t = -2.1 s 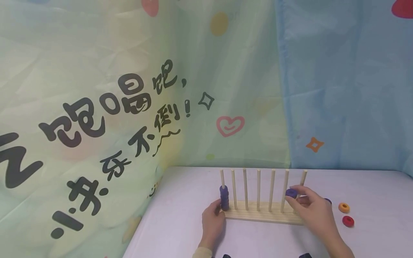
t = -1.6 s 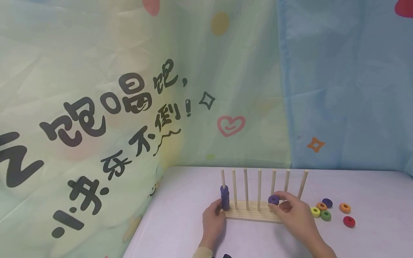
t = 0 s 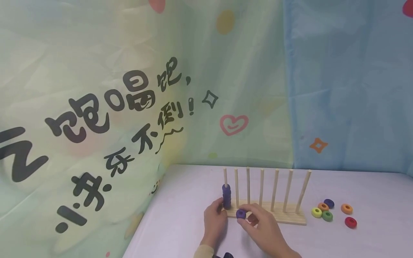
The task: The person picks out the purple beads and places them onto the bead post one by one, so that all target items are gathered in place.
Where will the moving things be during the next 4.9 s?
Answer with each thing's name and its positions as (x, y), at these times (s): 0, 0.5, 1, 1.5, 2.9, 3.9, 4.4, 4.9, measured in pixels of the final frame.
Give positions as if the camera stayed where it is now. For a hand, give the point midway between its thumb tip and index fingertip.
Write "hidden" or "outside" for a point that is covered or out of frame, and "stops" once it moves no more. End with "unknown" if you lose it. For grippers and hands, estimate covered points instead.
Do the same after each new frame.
purple bead: (241, 214) (240, 199) (244, 183) (244, 171) (226, 165) (226, 184) stops
right hand: (242, 211) (243, 197) (246, 182) (247, 171) (230, 163) (230, 168) (237, 180) (249, 191)

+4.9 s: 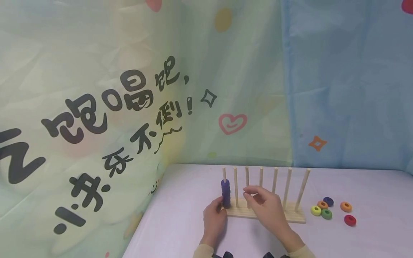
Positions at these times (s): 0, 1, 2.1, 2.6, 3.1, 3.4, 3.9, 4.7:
right hand: (248, 190) (287, 183) (324, 186) (329, 194) (324, 197) (327, 199) (332, 199) (331, 200)

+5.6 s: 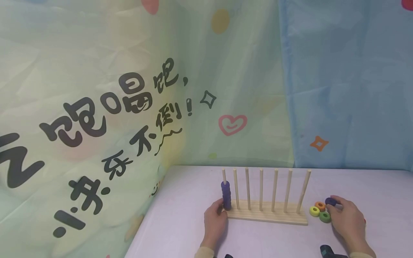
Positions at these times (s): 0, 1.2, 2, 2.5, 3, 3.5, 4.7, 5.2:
purple bead: (330, 201) (309, 195) (311, 192) (306, 199) (298, 199) (281, 199) (250, 206) (243, 195)
right hand: (332, 198) (309, 191) (309, 189) (305, 196) (297, 198) (281, 198) (251, 204) (244, 194)

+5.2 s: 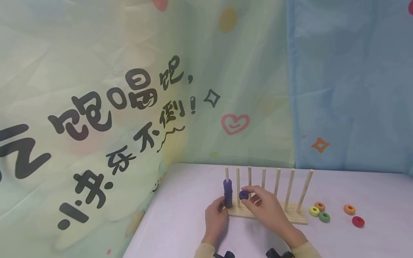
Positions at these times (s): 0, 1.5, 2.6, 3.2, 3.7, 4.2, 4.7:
purple bead: (243, 195) (229, 164) (227, 179) stops
right hand: (246, 193) (232, 163) (233, 167) (248, 198) (254, 210) (261, 220) (266, 224)

